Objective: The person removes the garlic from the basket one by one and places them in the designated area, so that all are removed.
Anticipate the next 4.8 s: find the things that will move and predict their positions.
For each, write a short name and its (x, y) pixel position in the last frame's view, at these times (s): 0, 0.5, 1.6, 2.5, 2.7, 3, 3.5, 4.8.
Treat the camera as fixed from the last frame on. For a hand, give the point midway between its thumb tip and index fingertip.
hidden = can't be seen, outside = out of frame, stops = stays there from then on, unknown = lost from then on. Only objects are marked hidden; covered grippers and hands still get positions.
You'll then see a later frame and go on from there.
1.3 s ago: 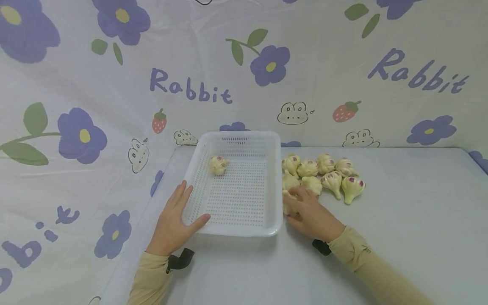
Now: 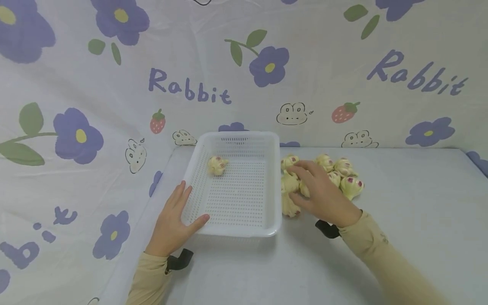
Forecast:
right hand: (289, 179) (265, 168) (219, 162) (216, 163) (216, 165) (219, 168) stops

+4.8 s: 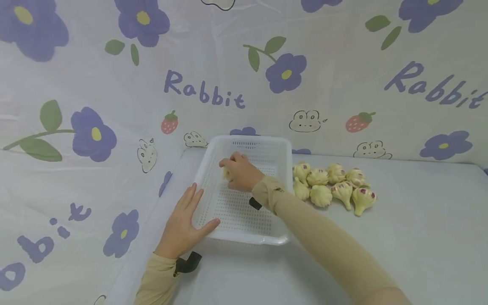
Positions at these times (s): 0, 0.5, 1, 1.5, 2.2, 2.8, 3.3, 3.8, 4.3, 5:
garlic bulb: (230, 172) (233, 172) (237, 172) (254, 175) (292, 184) (324, 200) (326, 206) (324, 212) stops
right hand: (232, 172) (234, 172) (239, 172) (253, 174) (287, 183) (315, 196) (318, 201) (316, 206) stops

